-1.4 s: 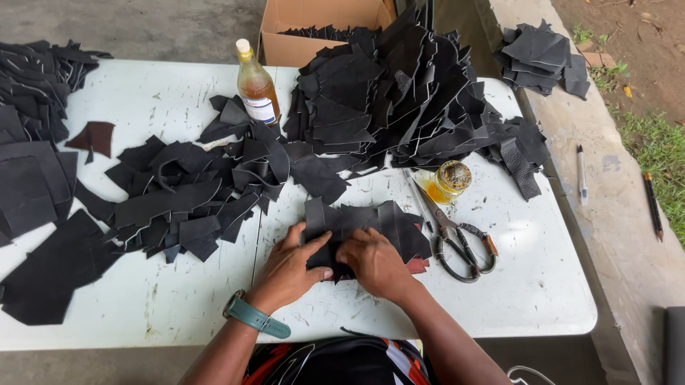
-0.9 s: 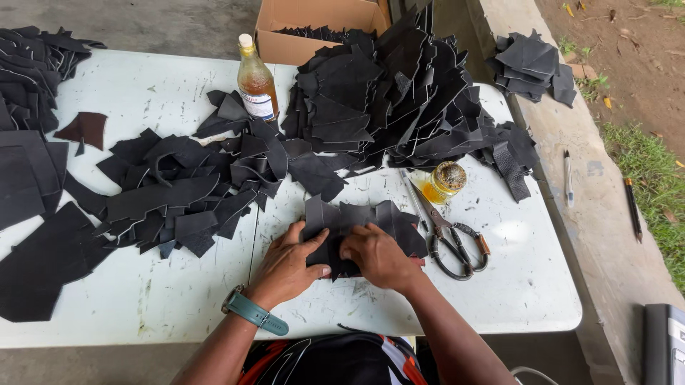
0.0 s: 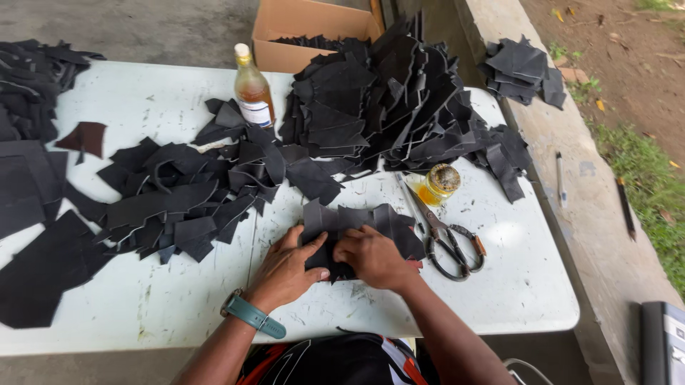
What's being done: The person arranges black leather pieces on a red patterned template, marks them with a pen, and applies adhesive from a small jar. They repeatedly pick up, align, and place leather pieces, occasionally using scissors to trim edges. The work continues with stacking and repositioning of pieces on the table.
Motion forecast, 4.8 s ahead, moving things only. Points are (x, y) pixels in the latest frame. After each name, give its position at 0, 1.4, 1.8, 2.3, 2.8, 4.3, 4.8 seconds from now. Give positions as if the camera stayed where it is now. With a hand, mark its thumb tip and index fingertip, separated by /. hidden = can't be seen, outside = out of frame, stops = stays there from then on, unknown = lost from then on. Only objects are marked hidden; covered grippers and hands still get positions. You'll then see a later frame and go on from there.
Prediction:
black leather patchwork panel: (353, 226) (357, 231) (353, 234) (307, 240) (295, 264) (319, 286) (319, 286)
red patterned template: (414, 264) (414, 264) (414, 264) (377, 257) (431, 218) (319, 259) (316, 252)
small fan-shaped black leather piece: hidden hidden hidden (398, 220) (456, 198) (417, 215) (417, 215)
left hand: (326, 273)/(324, 233) (326, 272)/(325, 235) (322, 277)/(321, 237) (262, 251)/(259, 230) (249, 269)/(250, 246) (262, 268)/(262, 237) (261, 267)/(257, 235)
right hand: (347, 246)/(345, 246) (345, 277)/(343, 255) (338, 286)/(335, 274) (412, 248)/(419, 222) (474, 229)/(488, 218) (376, 252)/(373, 230) (370, 240)/(368, 222)

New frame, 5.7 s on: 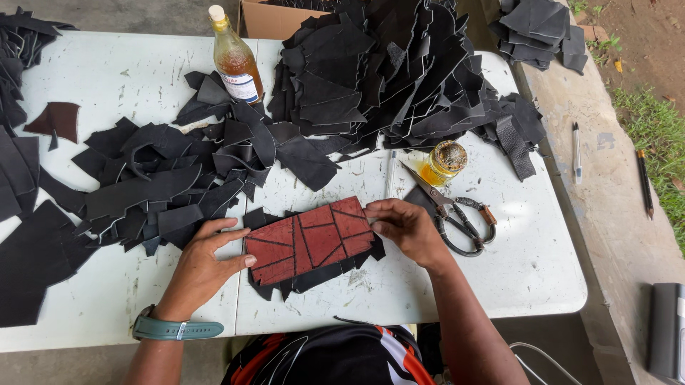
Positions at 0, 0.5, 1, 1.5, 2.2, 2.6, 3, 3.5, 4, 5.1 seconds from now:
black leather patchwork panel: (316, 277) (316, 277) (316, 277) (316, 277) (316, 277) (316, 277) (316, 277) (316, 277) (284, 215) (290, 212)
small fan-shaped black leather piece: (418, 200) (418, 200) (418, 200) (418, 200) (406, 214) (403, 216) (376, 174) (369, 202) stops
left hand: (253, 262)/(247, 231) (254, 261)/(250, 231) (250, 255)/(248, 231) (251, 256)/(249, 233) (340, 248)/(342, 230) (348, 252)/(352, 229) (366, 264)/(351, 231) (365, 260)/(347, 224) (351, 238)/(333, 205) (353, 230)/(335, 193)
right hand: (372, 226)/(367, 207) (373, 233)/(373, 219) (376, 234)/(378, 217) (375, 237)/(377, 221) (414, 217)/(405, 197) (408, 223)/(395, 207) (396, 188)/(400, 171) (379, 219)/(389, 193) (386, 216)/(387, 185) (364, 230)/(370, 207)

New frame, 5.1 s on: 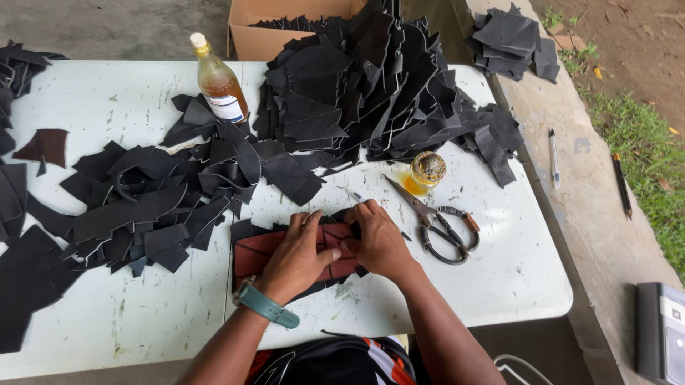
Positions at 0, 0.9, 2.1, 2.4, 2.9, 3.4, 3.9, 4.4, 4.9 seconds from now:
black leather patchwork panel: (268, 229) (269, 243) (304, 184) (324, 200) (315, 197) (310, 195) (312, 200) (277, 296) (308, 335)
red patterned template: (284, 251) (381, 272) (395, 269) stops
small fan-shaped black leather piece: (348, 215) (309, 214) (376, 214) (385, 234) (382, 219) (377, 208) (374, 213) (355, 267) (352, 292)
left hand: (335, 243)/(317, 208) (293, 217)/(289, 206) (330, 220)/(327, 197) (343, 229)/(336, 197) (340, 233)/(333, 195) (342, 233)/(335, 208) (341, 230)/(336, 214) (286, 229)/(348, 238) (327, 307)/(332, 277)
right hand: (347, 243)/(351, 220) (392, 287)/(393, 242) (354, 241)/(351, 228) (367, 235)/(372, 229) (363, 237)/(364, 223) (360, 232)/(364, 221) (352, 235)/(354, 223) (356, 297)/(348, 276) (345, 302)/(350, 294)

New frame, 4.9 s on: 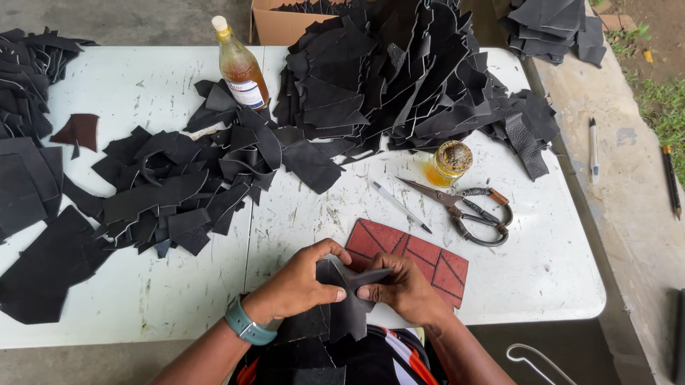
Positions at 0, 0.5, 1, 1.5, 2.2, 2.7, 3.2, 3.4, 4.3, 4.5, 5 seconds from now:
black leather patchwork panel: (321, 321) (322, 318) (325, 323) (325, 316) (325, 319) (331, 329) (292, 259) (296, 263) (288, 245) stops
red patterned template: (409, 259) (409, 259) (409, 259) (409, 259) (409, 259) (409, 259) (414, 256) (427, 253) (447, 265) stops
small fan-shaped black leather piece: (367, 280) (363, 269) (365, 278) (365, 272) (367, 269) (359, 248) (353, 232) (352, 234) hidden hidden hidden
left hand: (341, 295)/(347, 265) (344, 284)/(346, 249) (345, 287)/(346, 250) (336, 273)/(339, 258) (340, 273)/(338, 245) (347, 264)/(353, 237) (226, 239)/(238, 229) (235, 254)/(238, 237) (346, 255)/(348, 227) stops
right hand: (359, 290)/(365, 282) (360, 287)/(358, 281) (354, 290)/(353, 276) (357, 272)/(354, 266) (356, 272)/(352, 265) (348, 267)/(353, 255) (432, 301)/(425, 240) (454, 295)/(452, 240) (366, 241)/(361, 234) (354, 234)/(353, 234) (361, 237)/(357, 238)

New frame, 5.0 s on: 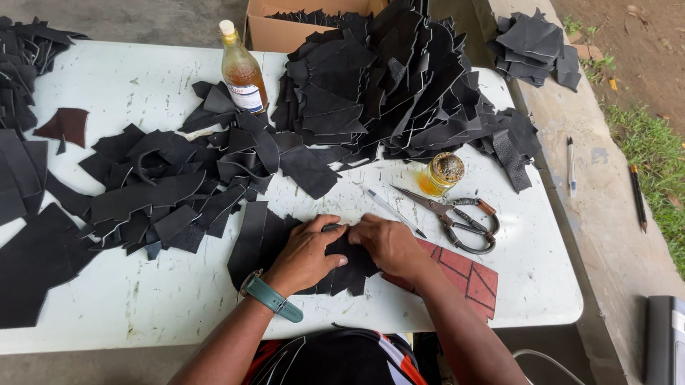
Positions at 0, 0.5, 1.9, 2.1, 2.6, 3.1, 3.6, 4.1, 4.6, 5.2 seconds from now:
black leather patchwork panel: (284, 246) (304, 249) (317, 284) (317, 284) (315, 285) (310, 284) stops
red patterned template: (447, 274) (432, 267) (318, 247) (319, 249) (312, 248) (306, 250) (311, 254) (314, 250) (313, 247) (308, 249)
clear ballpoint pen: (396, 213) (396, 213) (451, 221) (431, 234) (402, 227) (387, 217) (389, 246) (392, 244) (403, 238) (398, 227)
left hand: (343, 260)/(343, 227) (331, 264)/(331, 249) (279, 249)/(273, 224) (279, 251)/(269, 228) (268, 242)/(266, 220) (265, 250)/(261, 228) (255, 245)/(240, 219) (256, 254)/(252, 234) (253, 254)/(250, 232) (259, 255)/(236, 224)
right hand: (360, 240)/(355, 241) (435, 309)/(432, 243) (436, 224)/(432, 217) (414, 235)/(415, 228) (398, 241)/(391, 226) (392, 236)/(378, 221) (373, 266)/(378, 245) (372, 263)/(381, 246) (383, 253)/(388, 238) (370, 239)/(383, 214)

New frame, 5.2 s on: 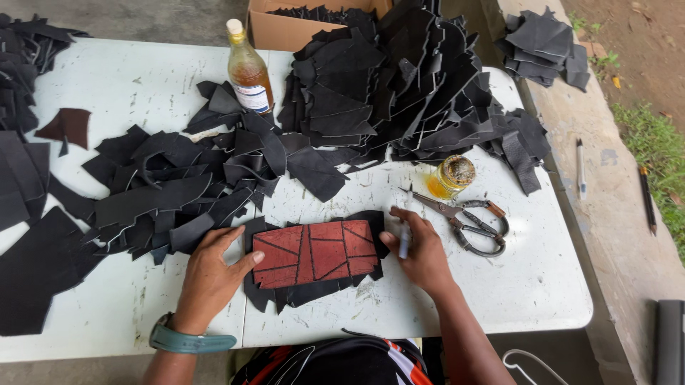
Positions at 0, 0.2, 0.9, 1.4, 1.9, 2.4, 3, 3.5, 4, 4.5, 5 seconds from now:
black leather patchwork panel: (315, 291) (315, 289) (323, 294) (329, 285) (331, 295) (335, 295) (333, 290) (331, 288) (331, 289) (335, 278) (335, 277)
red patterned template: (315, 252) (315, 251) (320, 259) (325, 260) (327, 259) (332, 254) stops
clear ballpoint pen: (406, 230) (392, 222) (410, 228) (413, 226) (413, 222) (414, 219) (413, 215) (411, 215) (414, 216) stops
left hand: (264, 258)/(241, 226) (270, 254)/(241, 229) (267, 259)/(257, 238) (268, 261)/(261, 235) (271, 258)/(270, 233) (280, 249)/(278, 224) (275, 246)/(276, 219) (272, 245)/(274, 219) (272, 245)/(274, 217) (273, 246)/(275, 220) (274, 249)/(273, 224)
right hand: (377, 242)/(390, 217) (370, 240)/(382, 209) (381, 252)/(392, 228) (387, 251)/(400, 229) (384, 245)/(396, 222) (387, 236)/(397, 214) (386, 235)/(396, 212) (383, 235)/(394, 212) (384, 234)/(395, 212) (385, 237)/(400, 218) (390, 242)/(407, 223)

